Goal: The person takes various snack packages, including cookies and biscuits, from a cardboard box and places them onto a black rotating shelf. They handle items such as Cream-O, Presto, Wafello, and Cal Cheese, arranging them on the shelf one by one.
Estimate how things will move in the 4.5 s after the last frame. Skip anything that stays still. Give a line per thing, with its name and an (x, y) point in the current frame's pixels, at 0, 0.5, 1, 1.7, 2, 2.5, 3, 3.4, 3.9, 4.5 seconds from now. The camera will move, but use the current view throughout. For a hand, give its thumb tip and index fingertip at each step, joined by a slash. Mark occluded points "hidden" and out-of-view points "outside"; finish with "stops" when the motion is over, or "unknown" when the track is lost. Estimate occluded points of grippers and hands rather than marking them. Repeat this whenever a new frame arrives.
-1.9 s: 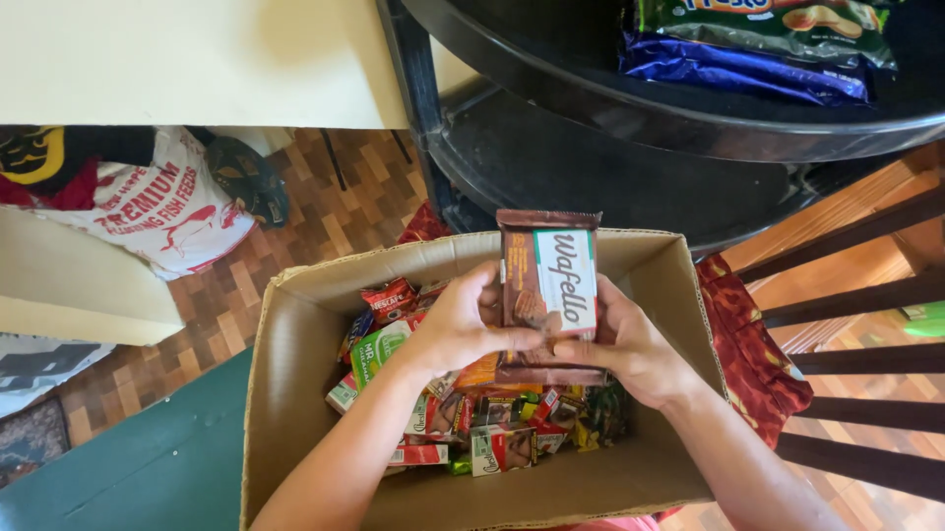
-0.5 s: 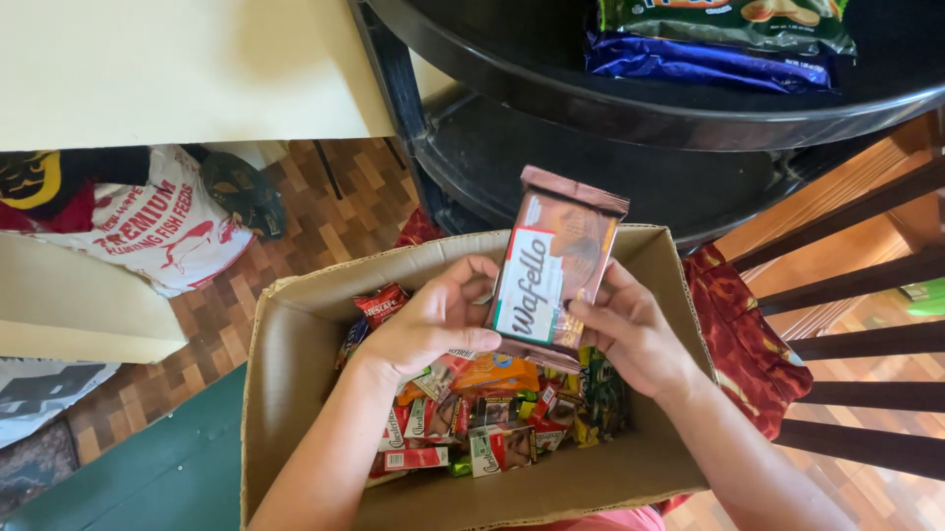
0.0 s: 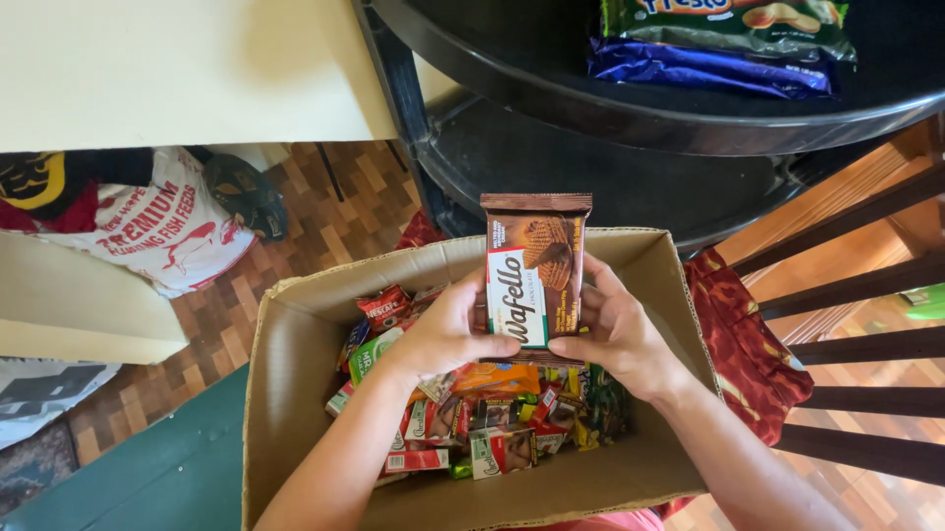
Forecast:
brown Wafello wafer packs: (534, 277) (519, 249) (499, 196) (551, 26) (563, 14) outside outside outside outside outside
left hand: (519, 352)/(521, 269) (508, 331)/(473, 217) (491, 286)/(474, 169) (515, 119)/(487, 16) (517, 124)/(484, 64) (520, 131)/(515, 52) (518, 124)/(538, 24) (527, 109)/(540, 17) (544, 104)/(549, 11) (556, 113)/(550, 5)
right hand: (554, 348)/(565, 252) (559, 338)/(565, 244) (564, 306)/(559, 231) (608, 107)/(623, 60) (617, 121)/(620, 88) (581, 143)/(604, 67) (558, 121)/(610, 46) (546, 114)/(608, 32) (562, 101)/(591, 35) (554, 94)/(583, 24)

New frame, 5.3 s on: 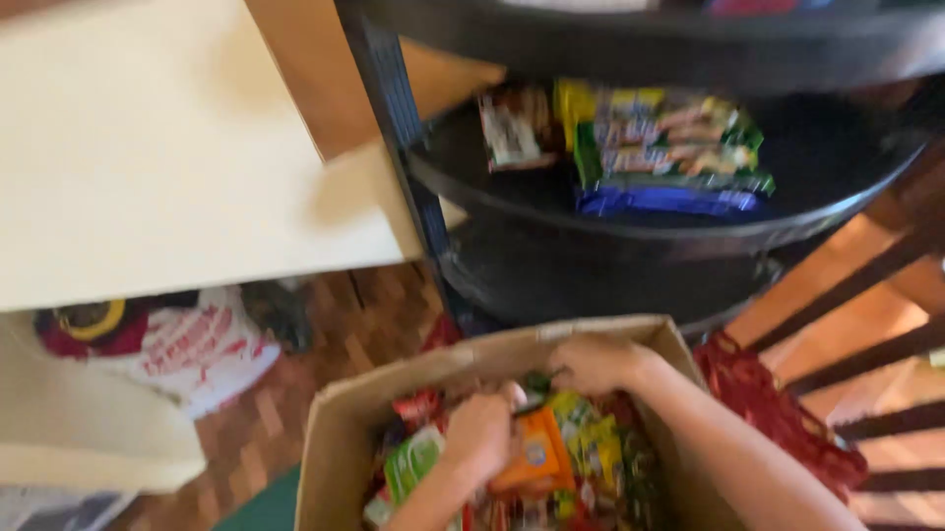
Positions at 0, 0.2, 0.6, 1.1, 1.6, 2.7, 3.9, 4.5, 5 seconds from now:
orange Cal Cheese pack: (536, 453) (536, 453) (536, 453) (536, 453) (537, 449) (554, 365) (524, 379) (546, 392) (566, 374)
left hand: (510, 430)/(512, 405) (502, 441)/(505, 418) (495, 445)/(500, 418) (517, 490)/(520, 482) (524, 467)/(516, 454) (534, 390)/(543, 393) (537, 430)/(535, 396) (497, 385)/(500, 375) (513, 388)/(515, 361)
right hand: (560, 382)/(563, 378) (575, 403)/(567, 388) (582, 424)/(578, 425) (560, 435)/(563, 438) (560, 438)/(568, 440) (585, 397)/(568, 383) (560, 397)/(556, 375) (624, 395)/(604, 384) (625, 403)/(606, 377)

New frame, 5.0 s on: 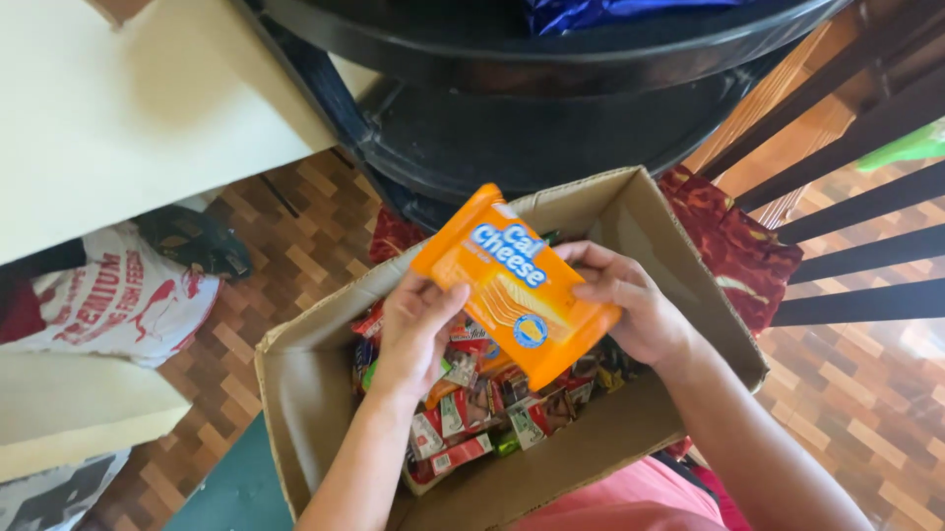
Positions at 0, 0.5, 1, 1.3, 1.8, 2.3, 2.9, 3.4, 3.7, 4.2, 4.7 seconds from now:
orange Cal Cheese pack: (515, 286) (526, 271) (519, 258) (524, 260) (430, 94) (412, 18) outside outside outside outside outside
left hand: (461, 292)/(458, 260) (522, 361)/(495, 279) (508, 345)/(476, 278) (524, 362)/(482, 287) (446, 212)/(407, 129) (413, 92)/(378, 38) (416, 79)/(378, 60) (418, 61)/(377, 34) (419, 67)/(396, 22) (417, 48)/outside (421, 56)/outside
right hand: (585, 281)/(560, 257) (556, 315)/(544, 260) (559, 339)/(563, 241) (575, 340)/(576, 258) (505, 189)/(501, 95) (476, 94)/(481, 28) (471, 120)/(465, 55) (466, 107)/(460, 43) (470, 90)/(471, 28) (443, 62)/outside (437, 46)/outside

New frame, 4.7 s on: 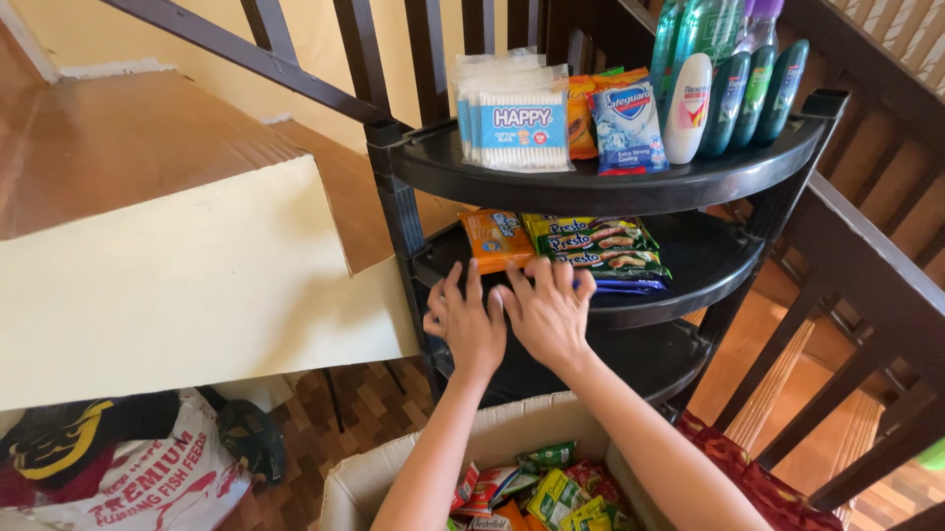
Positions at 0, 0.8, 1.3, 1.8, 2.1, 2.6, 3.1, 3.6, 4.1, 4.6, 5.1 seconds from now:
orange Cal Cheese pack: (498, 239) (484, 288) stops
orange Cal Cheese pack: (509, 518) (509, 518) (509, 518) (515, 516) (521, 462) (508, 424) (509, 455) (488, 428) (487, 402) (487, 408) (498, 432)
left hand: (494, 294)/(473, 263) (486, 530)/(482, 519) outside outside (531, 529)/(516, 508) (529, 481)/(527, 483) (515, 478)/(521, 477) (495, 471)/(495, 461) (524, 509)/(509, 446) (509, 473)/(506, 458) (519, 475)/(512, 468)
right hand: (502, 290)/(517, 264) (522, 461)/(527, 459) outside outside (560, 499)/(573, 507) (614, 398)/(563, 419) (544, 464)/(541, 442) (532, 492)/(524, 462) (547, 505)/(536, 430) (548, 503)/(532, 432) (552, 479)/(550, 449)

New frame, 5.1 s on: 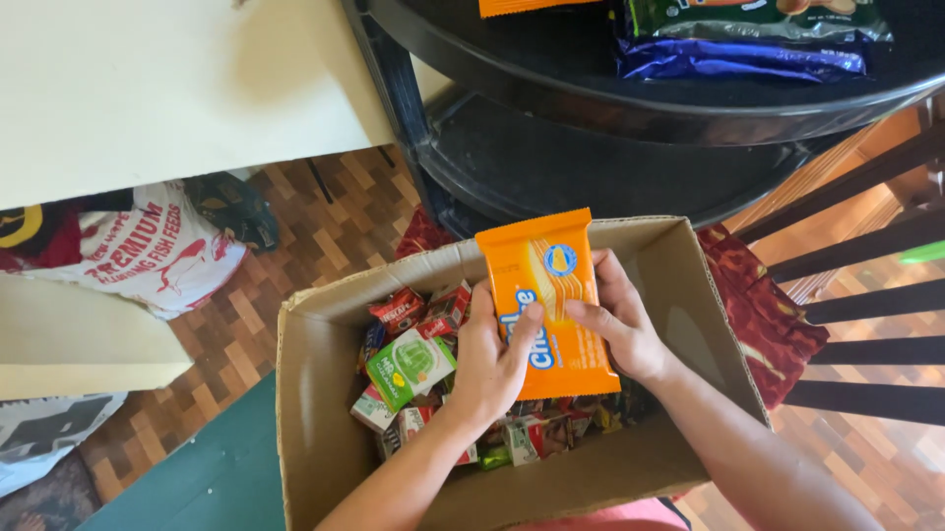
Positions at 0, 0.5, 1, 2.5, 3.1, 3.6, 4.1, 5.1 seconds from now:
orange Cal Cheese pack: (548, 307) (550, 312) (546, 310) (554, 261) (506, 287) (524, 261) (527, 236) outside
left hand: (536, 304)/(523, 288) (509, 302)/(520, 286) (506, 299)/(519, 286) (595, 392)/(577, 384) (451, 297)/(470, 274) (544, 338)/(472, 276) (545, 331)/(471, 258) (504, 61)/(463, 2)
right hand: (572, 303)/(574, 266) (589, 293)/(578, 247) (585, 292)/(576, 244) (595, 277)/(594, 246) (591, 301)/(596, 242) (569, 309)/(580, 243) (581, 295)/(589, 221) (570, 105)/(601, 30)

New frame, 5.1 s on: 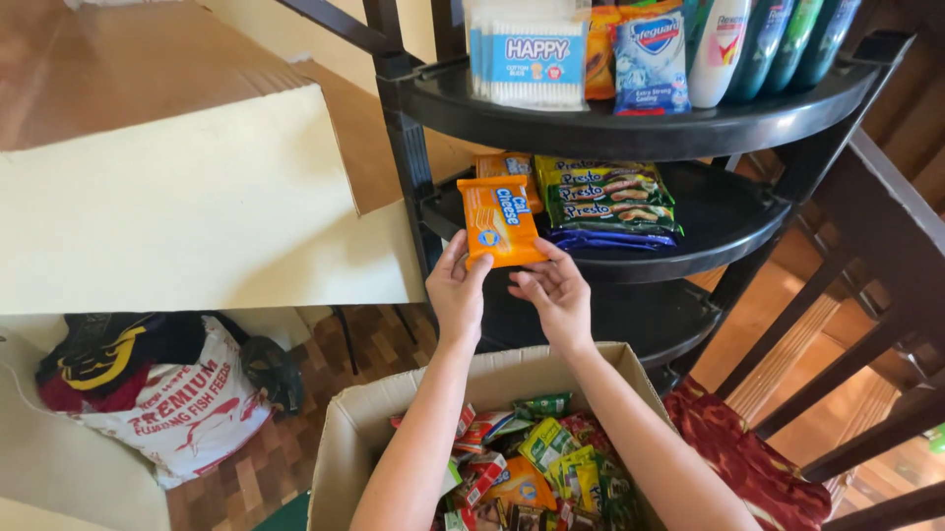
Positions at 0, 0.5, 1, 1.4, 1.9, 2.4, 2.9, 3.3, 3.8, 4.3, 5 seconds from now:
orange Cal Cheese pack: (501, 221) (503, 196) (505, 183) (506, 182) (504, 171) (509, 176) (509, 176) hidden hidden hidden hidden
orange Cal Cheese pack: (520, 485) (520, 485) (520, 485) (520, 485) (520, 485) (520, 485) (520, 485) (520, 485) (526, 487) (534, 494) (498, 387)
left hand: (486, 256)/(464, 231) (484, 225)/(465, 216) (475, 232)/(459, 211) (481, 228)/(470, 208) (477, 211)/(469, 193) (460, 268)/(451, 252) (498, 457)/(494, 438) (493, 465)/(494, 446) outside (481, 507)/(477, 510) (507, 426)/(519, 437)
right hand: (523, 277)/(537, 241) (514, 266)/(524, 239) (508, 258)/(525, 214) (504, 247)/(524, 205) (495, 229)/(517, 193) (515, 286)/(509, 257) (527, 430)/(521, 409) (563, 478)/(569, 473) outside/(537, 498) (542, 528)/(551, 508) (573, 440)/(558, 427)

